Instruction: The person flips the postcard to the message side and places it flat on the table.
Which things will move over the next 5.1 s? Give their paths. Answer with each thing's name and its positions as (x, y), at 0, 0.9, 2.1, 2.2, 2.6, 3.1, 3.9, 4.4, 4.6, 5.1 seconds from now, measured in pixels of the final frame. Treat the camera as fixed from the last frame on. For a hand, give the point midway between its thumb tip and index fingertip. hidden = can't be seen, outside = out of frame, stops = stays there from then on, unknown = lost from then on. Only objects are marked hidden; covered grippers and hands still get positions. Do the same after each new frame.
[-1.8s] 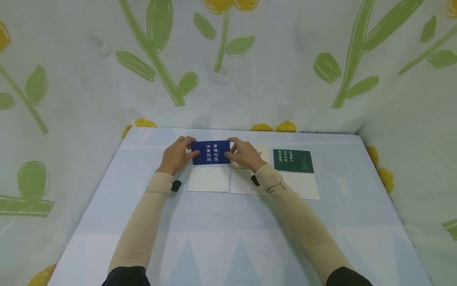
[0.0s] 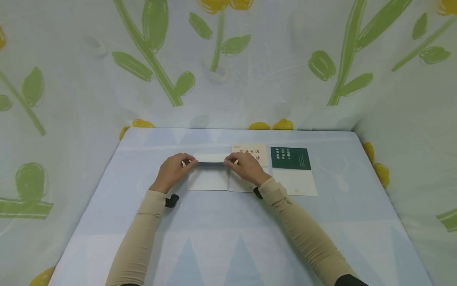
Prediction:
left hand: (194, 163) (196, 161) (195, 162) (195, 161) (194, 161) (194, 160) (208, 167) (220, 162) (225, 158) (231, 153)
right hand: (223, 164) (223, 162) (224, 163) (224, 163) (224, 163) (224, 162) (240, 164) (257, 165) (264, 166) (277, 172)

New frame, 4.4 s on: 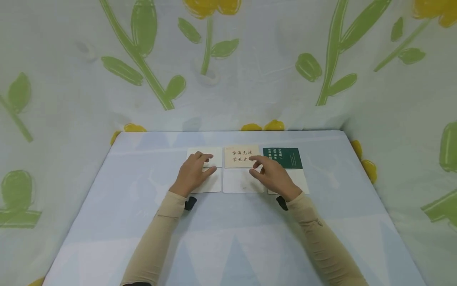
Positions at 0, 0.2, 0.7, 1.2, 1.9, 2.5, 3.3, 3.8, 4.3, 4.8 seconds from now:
left hand: (213, 163) (218, 160) (223, 154) (228, 153) (230, 154) (229, 154) (229, 154) (229, 152) (226, 144) (226, 151)
right hand: (249, 166) (256, 166) (268, 172) (271, 170) (263, 161) (252, 151) (253, 151) (253, 151) (254, 150) (256, 154)

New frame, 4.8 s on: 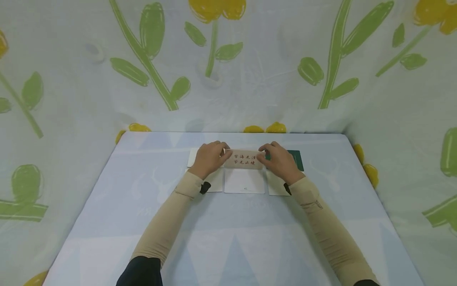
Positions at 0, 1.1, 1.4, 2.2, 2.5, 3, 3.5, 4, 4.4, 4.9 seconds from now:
left hand: (229, 151) (230, 163) stops
right hand: (258, 155) (259, 166) stops

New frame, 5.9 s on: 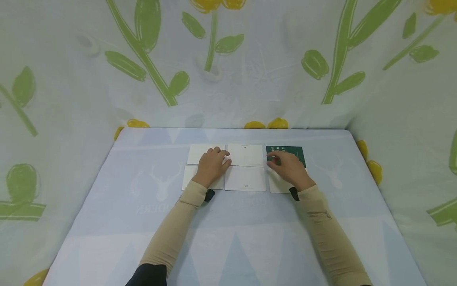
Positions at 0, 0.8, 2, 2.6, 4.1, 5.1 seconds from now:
left hand: (228, 157) (245, 154) (271, 152) (273, 153) (274, 153) (273, 145)
right hand: (266, 161) (296, 154) (310, 165) (312, 162) (302, 151) (307, 151)

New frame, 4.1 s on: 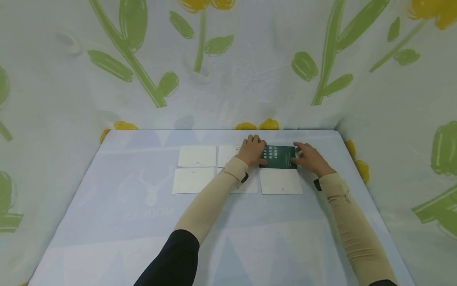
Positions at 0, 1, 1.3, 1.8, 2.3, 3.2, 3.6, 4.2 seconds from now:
left hand: (265, 154) (264, 146) (265, 149) (266, 152) (267, 153) (265, 164) stops
right hand: (293, 151) (298, 152) (298, 153) (298, 157) (300, 156) (296, 166) stops

